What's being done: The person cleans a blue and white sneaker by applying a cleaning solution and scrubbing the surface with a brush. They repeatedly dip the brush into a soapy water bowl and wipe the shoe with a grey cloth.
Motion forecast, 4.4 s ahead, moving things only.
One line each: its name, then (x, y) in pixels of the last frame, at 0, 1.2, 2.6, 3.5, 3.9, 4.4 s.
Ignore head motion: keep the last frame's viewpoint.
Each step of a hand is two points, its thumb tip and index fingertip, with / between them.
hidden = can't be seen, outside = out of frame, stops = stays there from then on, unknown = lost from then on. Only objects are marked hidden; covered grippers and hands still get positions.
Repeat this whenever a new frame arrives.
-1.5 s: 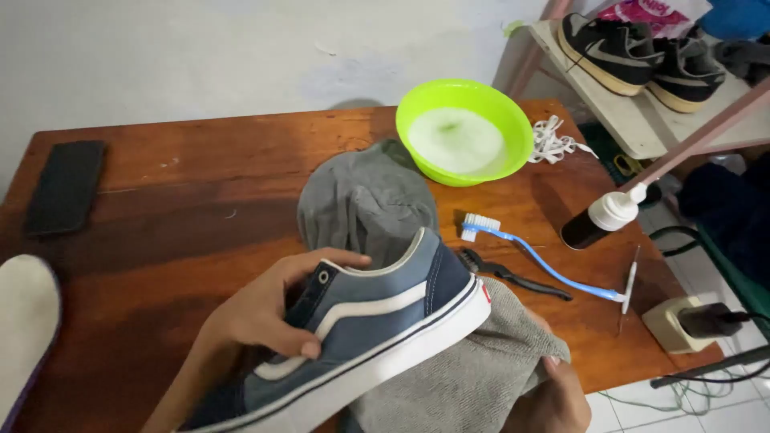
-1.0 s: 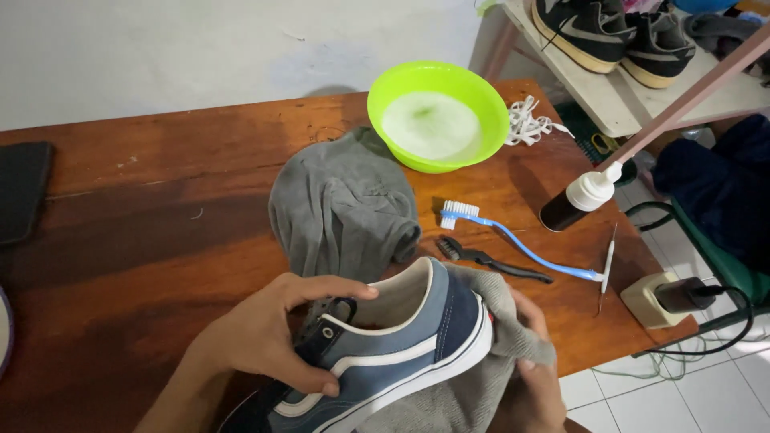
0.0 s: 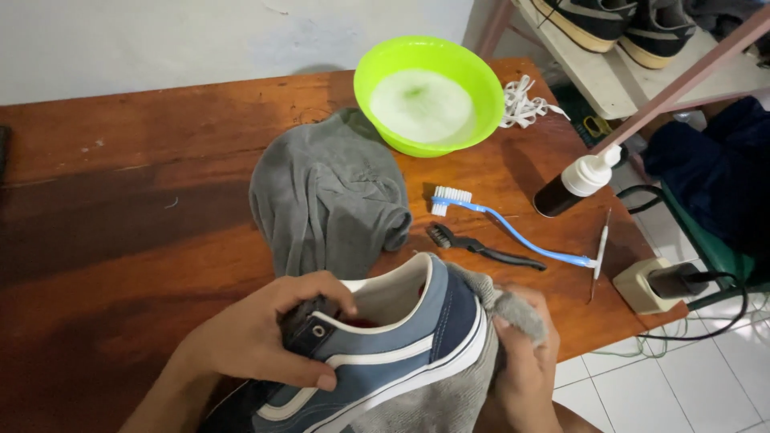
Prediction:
blue and white sneaker: (361, 355) (310, 278) (278, 234) (348, 257) (324, 252) (313, 250)
light grey cloth: (451, 385) (453, 369) (391, 386) (438, 321) stops
left hand: (336, 382)/(352, 321) (312, 256)/(291, 221) (184, 186)/(227, 171) (278, 226)/(324, 182) (292, 263)/(367, 230) (322, 240)/(353, 229)
right hand: (500, 317)/(498, 300) (554, 317)/(527, 300) (443, 362)/(446, 307) (398, 432)/(437, 319) (404, 414)/(372, 350) (589, 206)/(662, 192)

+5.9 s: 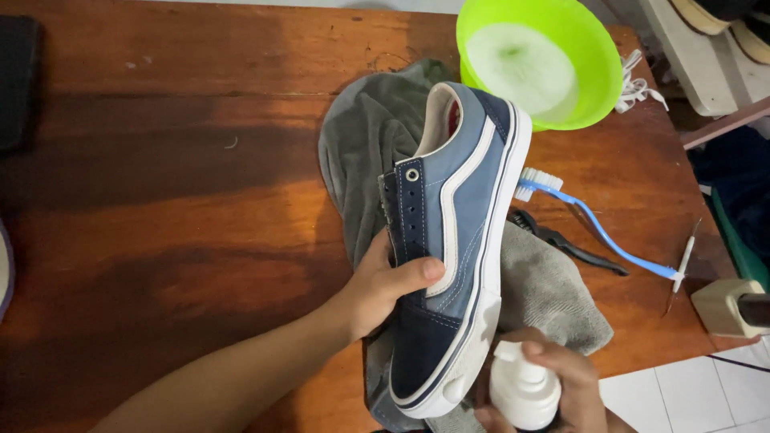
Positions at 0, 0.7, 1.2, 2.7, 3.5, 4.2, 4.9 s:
blue and white sneaker: (457, 247) (451, 251) (440, 253) (428, 240) (433, 233) (432, 243) (445, 248)
black foam bottle with white pump: (523, 387) (750, 256) (688, 199) stops
black scrubbing brush: (565, 244) (565, 244) (565, 244) (605, 78) outside (635, 52) (721, 163)
left hand: (439, 265)/(448, 224) (425, 262)/(433, 232) (422, 266)/(440, 230) (403, 252)/(419, 224) (413, 249)/(438, 219) (410, 251)/(428, 220) (422, 250)/(446, 227)
right hand: (480, 413)/(532, 349) (740, 255)/outside (679, 198)/(738, 192) (629, 85)/(620, 71) outside (652, 79)/(653, 77) (712, 194)/(705, 170)

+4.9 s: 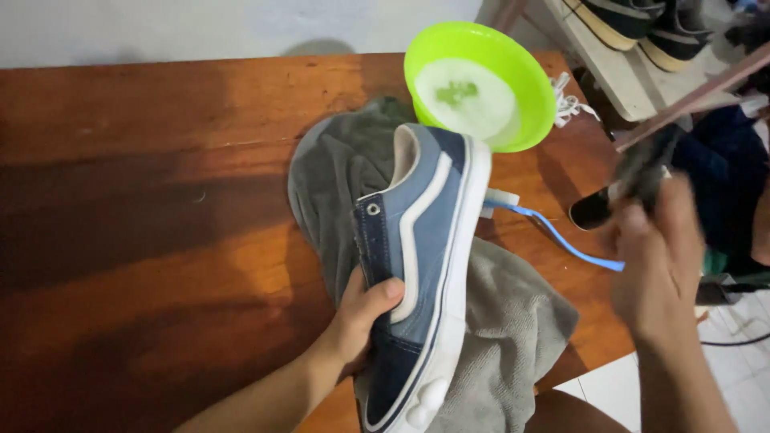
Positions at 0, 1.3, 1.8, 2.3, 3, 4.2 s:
blue and white sneaker: (421, 274) (435, 274) (437, 277) (446, 283) stops
black scrubbing brush: (646, 171) (568, 360) (574, 392) (566, 397) (586, 390) (592, 361)
left hand: (399, 281)/(419, 253) (435, 305)/(426, 255) (438, 306)/(421, 256) (444, 316)/(426, 262) (450, 316)/(431, 262) (454, 320)/(430, 260)
right hand: (641, 201)/(633, 179) (517, 387)/(539, 364) (501, 418)/(524, 384) (499, 412)/(523, 389) (518, 406)/(528, 374) (512, 402)/(534, 368)

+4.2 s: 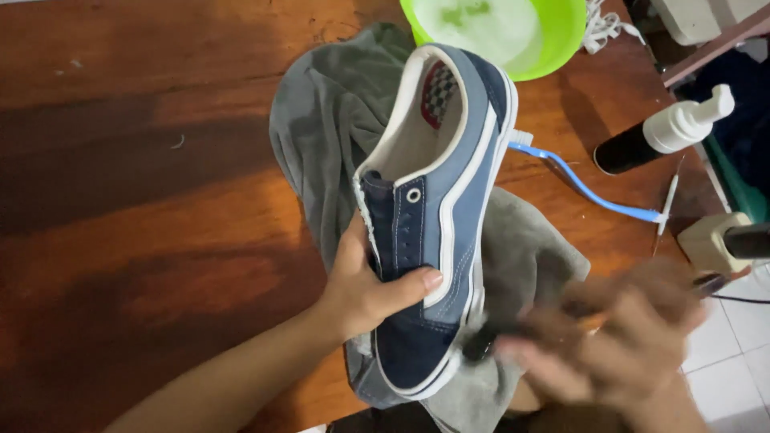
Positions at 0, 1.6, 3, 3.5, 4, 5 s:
blue and white sneaker: (433, 226) (421, 220) (410, 217) (416, 216) (429, 221) (428, 223)
black scrubbing brush: (584, 318) (587, 310) (572, 336) (550, 327) (540, 327) (555, 353)
left hand: (434, 271)/(414, 205) (415, 265)/(409, 208) (398, 236)/(406, 203) (401, 236)/(409, 206) (411, 247)/(424, 219) (416, 247)/(424, 215)
right hand: (494, 360)/(522, 324) (526, 356)/(528, 340) (584, 343)/(581, 349) (488, 359)/(494, 347) (488, 359)/(499, 333) (504, 377)/(498, 373)

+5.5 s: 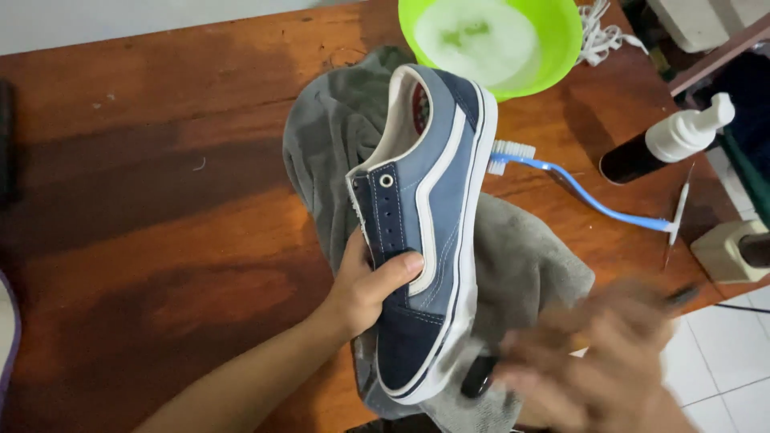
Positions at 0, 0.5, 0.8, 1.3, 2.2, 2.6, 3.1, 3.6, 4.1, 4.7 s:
black scrubbing brush: (571, 338) (572, 337) (565, 369) (566, 385) (567, 332) (563, 370) (572, 375) (559, 373) (557, 344) (563, 362)
left hand: (418, 256)/(428, 225) (416, 253)/(420, 220) (416, 255)/(421, 223) (415, 256)/(417, 227) (422, 264)/(413, 217) (419, 261)/(412, 214) (421, 259)/(409, 214) (419, 256)/(404, 207) (413, 256)/(412, 216) (409, 248)/(413, 214)
right hand: (503, 362)/(514, 333) (499, 359)/(503, 344) (510, 383)/(492, 375) (512, 375)/(484, 383) (485, 375)/(496, 346) (485, 373)/(494, 358) (494, 369)/(503, 365) (476, 371)/(495, 353) (493, 362)/(500, 342) (509, 359)/(497, 357)

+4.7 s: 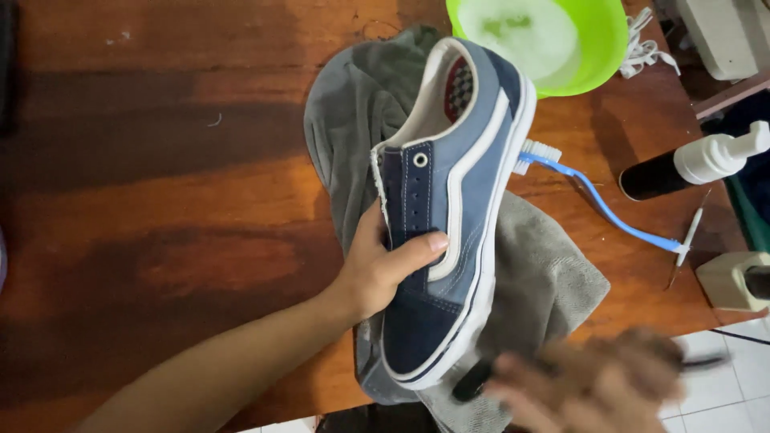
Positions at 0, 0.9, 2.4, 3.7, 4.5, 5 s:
blue and white sneaker: (448, 214) (464, 224) (450, 215) (470, 223) (466, 224) (463, 221)
black scrubbing brush: (584, 367) (584, 342) (604, 299) (622, 290) (618, 302) (623, 293)
left hand: (440, 233)/(444, 199) (440, 254)/(446, 213) (448, 278)/(426, 175) (467, 290)/(444, 182) (463, 291)/(440, 183) (459, 289)/(436, 179)
right hand: (526, 357)/(513, 354) (503, 369)/(521, 337) (491, 365)/(519, 319) (506, 362)/(537, 300) (507, 365)/(543, 296) (504, 357)/(541, 295)

